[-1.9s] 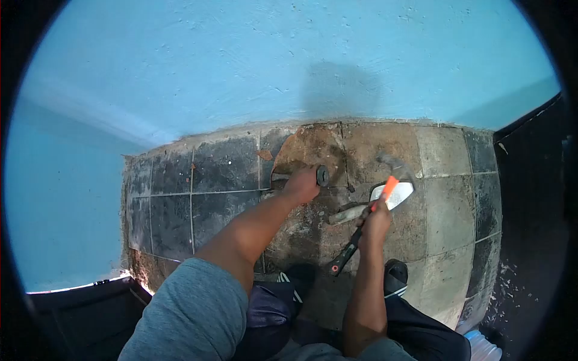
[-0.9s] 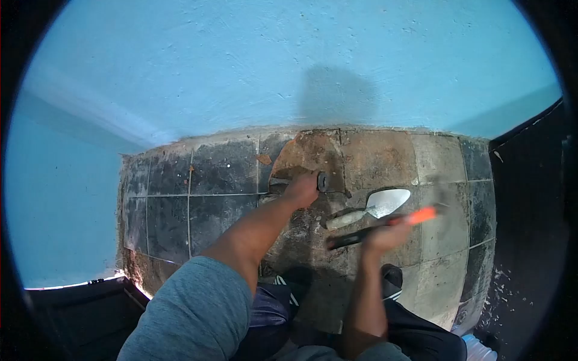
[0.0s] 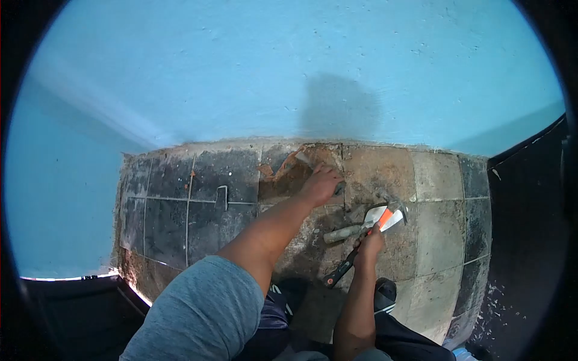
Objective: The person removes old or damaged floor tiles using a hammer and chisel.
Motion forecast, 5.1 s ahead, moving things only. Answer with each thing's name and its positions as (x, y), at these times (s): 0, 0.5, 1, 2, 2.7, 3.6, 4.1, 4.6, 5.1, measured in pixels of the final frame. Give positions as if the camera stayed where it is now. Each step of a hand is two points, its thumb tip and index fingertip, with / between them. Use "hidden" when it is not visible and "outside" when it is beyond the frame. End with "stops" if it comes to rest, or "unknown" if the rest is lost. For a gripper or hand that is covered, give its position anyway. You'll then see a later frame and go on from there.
claw hammer with orange and black handle: (372, 233) (369, 229) (381, 226) (427, 229) (365, 229) (352, 230) (382, 224) (397, 219) (340, 232)
steel chisel with black hand guard: (321, 172) (325, 182) (328, 167) (338, 167) (333, 178) (339, 175) (334, 167) (330, 168) (303, 170)
left hand: (332, 190)/(340, 182) (328, 201)/(338, 193) (326, 182)/(330, 173) (327, 183)/(328, 175) (325, 194)/(328, 185) (328, 190)/(329, 181) (331, 183)/(329, 169) (324, 184)/(326, 173) (298, 182)/(303, 172)
right hand: (379, 223)/(367, 230) (376, 216)/(364, 225) (386, 217)/(372, 224) (432, 228)/(414, 224) (370, 217)/(356, 225) (350, 216)/(339, 228) (381, 214)/(369, 222) (401, 213)/(387, 218) (340, 217)/(332, 229)

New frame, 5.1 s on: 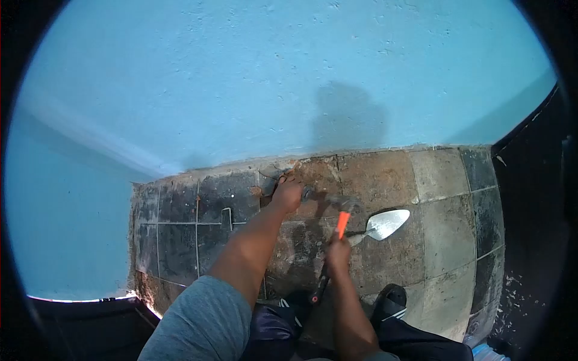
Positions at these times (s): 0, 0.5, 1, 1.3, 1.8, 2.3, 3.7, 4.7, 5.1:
claw hammer with orange and black handle: (337, 244) (374, 227) (377, 234) (383, 233) (379, 231) (418, 236) (439, 220) stops
steel chisel with black hand guard: (289, 189) (277, 192) (324, 179) (315, 177) (325, 177) (328, 194) (442, 191) stops
steel pointing trowel: (378, 228) (378, 228) (378, 228) (378, 228) (378, 228) (378, 228) (365, 210) (295, 189) (294, 185)
pointed grey tile fragment: (268, 180) (268, 180) (268, 180) (268, 180) (268, 180) (268, 180) (268, 180) (267, 178) (226, 211)
oblong terracotta tile fragment: hidden hidden hidden hidden hidden hidden hidden (271, 181) (252, 194)
left hand: (296, 198)/(300, 188) (295, 200)/(295, 197) (331, 190)/(338, 183) (324, 188)/(322, 174) (330, 186)/(334, 171) (340, 201)/(337, 192) (347, 242)/(342, 226) (310, 210)/(303, 216) (301, 207)/(301, 213)
right hand: (338, 229)/(332, 241) (379, 211)/(368, 221) (382, 220)/(371, 229) (389, 220)/(378, 229) (382, 217)/(371, 226) (422, 223)/(416, 228) outside unknown

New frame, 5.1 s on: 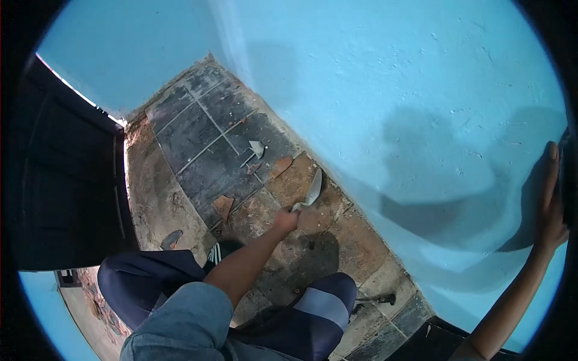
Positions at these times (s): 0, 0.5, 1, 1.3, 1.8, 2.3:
steel pointing trowel: (311, 193) (264, 191) (244, 196) (170, 238) (260, 220) (202, 282)
dark rectangular tile fragment: (246, 157) (246, 157) (188, 180) (158, 193) (149, 201) (149, 201)
oblong terracotta tile fragment: (281, 166) (252, 162) (226, 175) (195, 200) (136, 255) (136, 255)
left hand: (298, 209)/(293, 211) (262, 210)/(261, 210) (240, 189)/(245, 195) (198, 236)/(194, 242) (265, 240)/(264, 239) (223, 281)/(224, 285)

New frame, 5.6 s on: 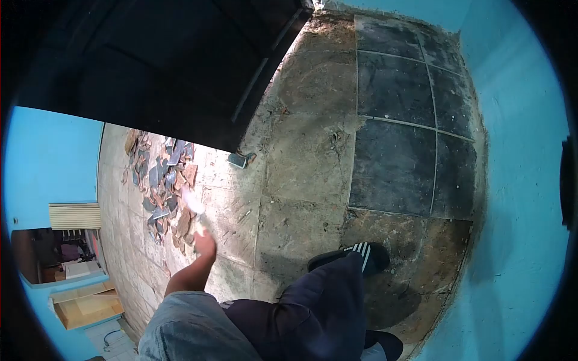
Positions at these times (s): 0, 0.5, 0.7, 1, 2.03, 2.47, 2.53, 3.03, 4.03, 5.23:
claw hammer with orange and black handle: (348, 339) (348, 339) (348, 339) (348, 339) (348, 339) (348, 339) (348, 339) (348, 339) (349, 331) (345, 326)
steel chisel with black hand guard: (377, 360) (377, 360) (377, 360) (377, 360) (377, 360) (377, 360) (377, 360) (377, 360) outside (430, 315)

